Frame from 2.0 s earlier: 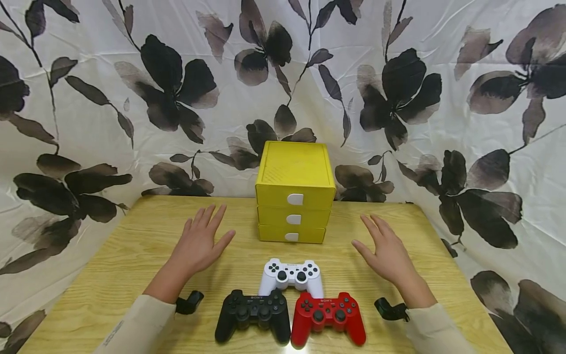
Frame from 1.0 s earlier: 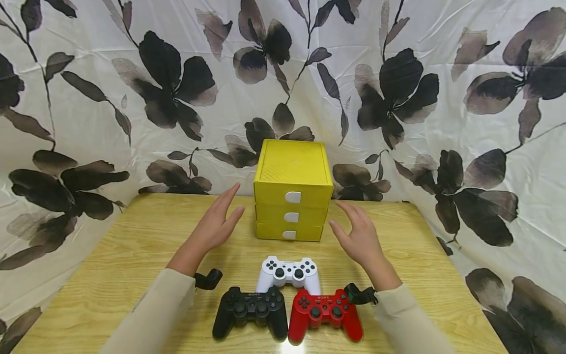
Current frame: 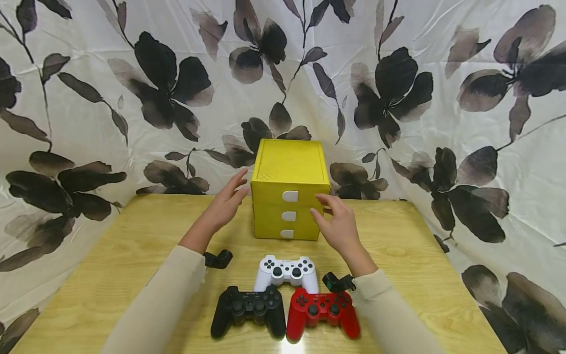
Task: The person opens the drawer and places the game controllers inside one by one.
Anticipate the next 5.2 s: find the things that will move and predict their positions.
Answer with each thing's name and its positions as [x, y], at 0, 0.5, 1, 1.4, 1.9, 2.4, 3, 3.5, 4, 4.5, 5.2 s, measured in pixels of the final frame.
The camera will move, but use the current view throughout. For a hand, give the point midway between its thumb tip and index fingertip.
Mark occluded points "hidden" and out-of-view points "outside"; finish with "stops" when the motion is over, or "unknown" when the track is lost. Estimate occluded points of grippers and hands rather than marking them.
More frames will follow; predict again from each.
left hand: [240, 176] [246, 170] [251, 168] [252, 171] [252, 171] [252, 168] stops
right hand: [304, 202] [297, 198] [291, 196] [287, 195] [288, 193] [286, 190] [285, 191] [285, 191] [286, 193] [286, 197] [287, 202]

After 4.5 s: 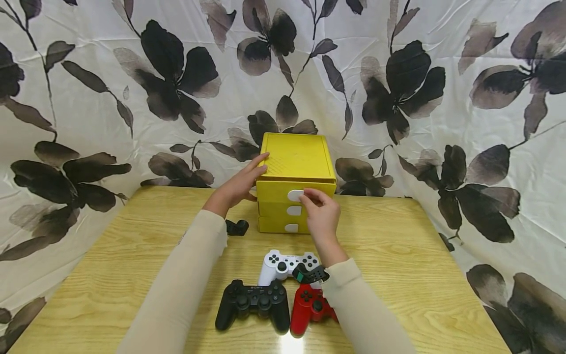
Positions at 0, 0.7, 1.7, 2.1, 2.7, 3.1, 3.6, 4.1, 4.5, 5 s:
yellow drawer with white tab: [294, 194] [296, 198] [296, 208] [297, 213] [297, 221] stops
right hand: [293, 192] [294, 197] [293, 206] [295, 211] [296, 219] [298, 222] [296, 237] [286, 252] [280, 257] [277, 262]

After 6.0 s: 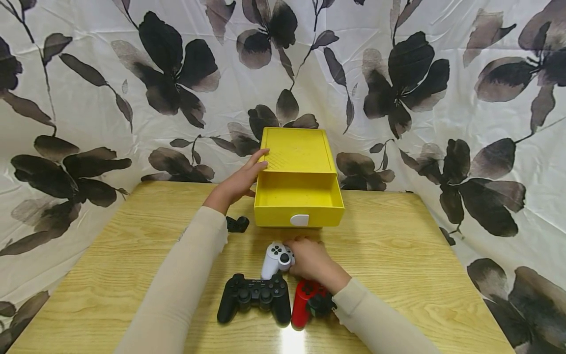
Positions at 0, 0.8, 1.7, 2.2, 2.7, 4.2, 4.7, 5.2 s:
white game controller: [292, 258] [296, 252] [301, 255] [305, 253] [311, 239] [312, 174] [305, 169] [302, 169]
right hand: [279, 256] [285, 251] [290, 255] [292, 252] [297, 237] [298, 175] [292, 169] [288, 171]

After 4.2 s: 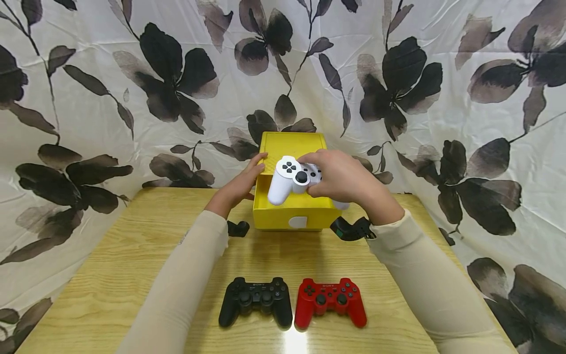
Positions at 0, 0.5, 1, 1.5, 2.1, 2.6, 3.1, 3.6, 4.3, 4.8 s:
white game controller: [309, 176] [303, 171] [299, 172] [297, 179] [294, 185] [293, 189] [294, 193] stops
right hand: [296, 178] [290, 172] [286, 174] [284, 180] [281, 187] [280, 191] [280, 196] stops

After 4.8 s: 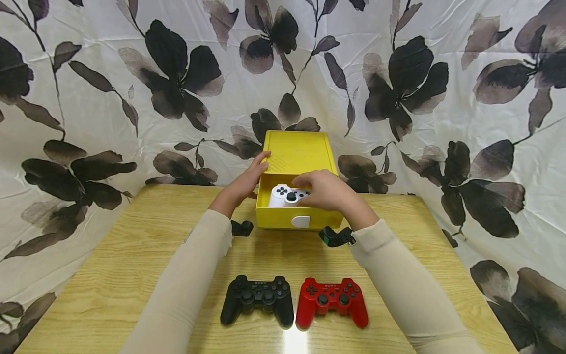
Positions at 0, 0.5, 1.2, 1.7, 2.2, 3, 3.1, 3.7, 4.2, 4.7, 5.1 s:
yellow drawer with white tab: [300, 218] [300, 218] [300, 218] [300, 218] [300, 218] [300, 218] [299, 218] [300, 218] [300, 217] [300, 210] [300, 202]
right hand: [286, 194] [291, 189] [298, 195] [302, 208] [303, 214] [299, 217] [298, 217] [298, 217] [298, 215] [298, 208] [297, 201]

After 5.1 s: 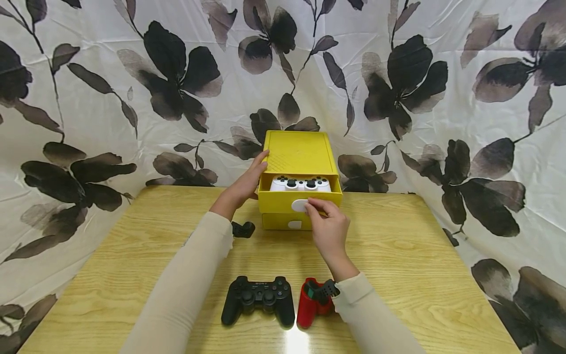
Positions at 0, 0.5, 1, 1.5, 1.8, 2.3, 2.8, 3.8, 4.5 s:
yellow drawer with white tab: [300, 203] [299, 195] [299, 189] stops
right hand: [297, 201] [297, 193] [296, 187] [296, 183] [296, 183] [296, 183] [297, 184] [299, 197] [295, 201]

